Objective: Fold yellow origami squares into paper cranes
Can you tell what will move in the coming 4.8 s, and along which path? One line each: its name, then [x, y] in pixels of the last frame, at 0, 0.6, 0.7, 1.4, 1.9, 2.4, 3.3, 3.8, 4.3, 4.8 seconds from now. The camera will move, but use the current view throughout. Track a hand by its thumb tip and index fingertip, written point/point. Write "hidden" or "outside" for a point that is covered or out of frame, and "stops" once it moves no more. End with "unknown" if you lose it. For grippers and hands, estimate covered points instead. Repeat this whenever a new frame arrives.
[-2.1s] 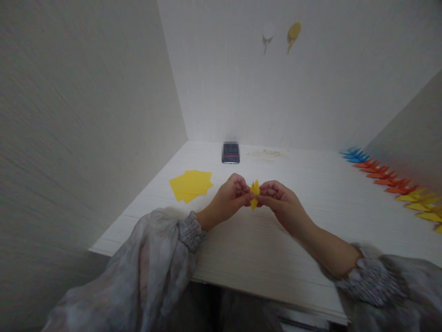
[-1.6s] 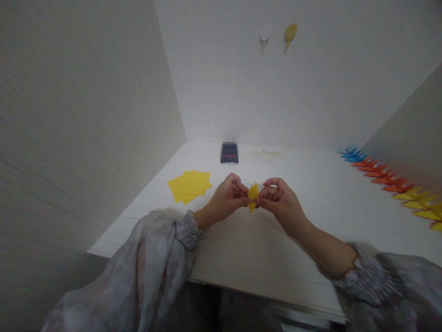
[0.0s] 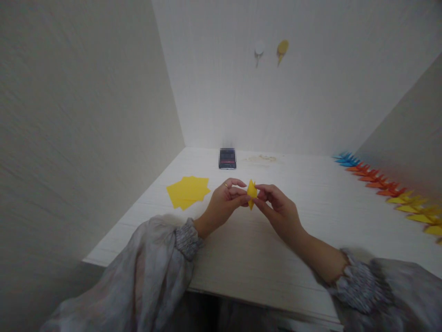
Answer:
yellow folded paper crane: [252, 194] [252, 197] [252, 197] [252, 202] [250, 199] [250, 201] [249, 204] stops
left hand: [252, 198]/[246, 188] [251, 201]/[249, 194] [252, 201]/[250, 196] [252, 205]/[249, 202] [252, 200]/[243, 193] [251, 204]/[242, 194] [252, 207]/[241, 194] stops
right hand: [256, 200]/[256, 188] [254, 203]/[256, 199] [255, 203]/[256, 199] [257, 203]/[257, 204] [253, 200]/[253, 201] [251, 201]/[252, 205] [258, 202]/[258, 195] [257, 204]/[257, 204] [256, 204]/[260, 207] [255, 204]/[254, 204]

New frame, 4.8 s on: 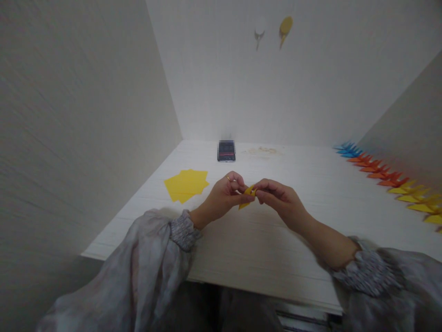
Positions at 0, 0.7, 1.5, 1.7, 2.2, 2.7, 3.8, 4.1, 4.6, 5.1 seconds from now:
right hand: [255, 194]/[255, 195] [254, 192]/[255, 197] [256, 193]/[257, 198] [257, 192]/[261, 199] [259, 188]/[259, 193] [258, 185]/[257, 199] [258, 199]/[259, 199] [257, 200]/[258, 201] [261, 200]/[254, 200] [260, 203]/[252, 198]

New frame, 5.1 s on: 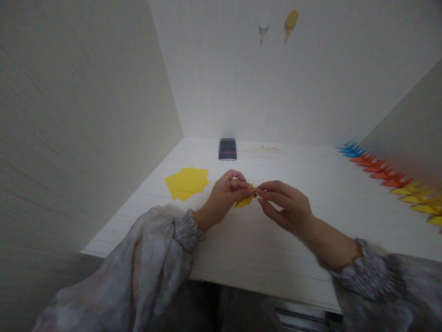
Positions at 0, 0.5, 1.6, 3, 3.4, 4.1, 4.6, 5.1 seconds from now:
left hand: [255, 192]/[244, 181] [255, 196]/[245, 186] [254, 194]/[242, 185] [255, 190]/[243, 182] [255, 190]/[245, 183] [255, 189]/[251, 190] stops
right hand: [262, 201]/[254, 196] [260, 192]/[259, 195] [257, 196]/[253, 192] [260, 191]/[255, 188] stops

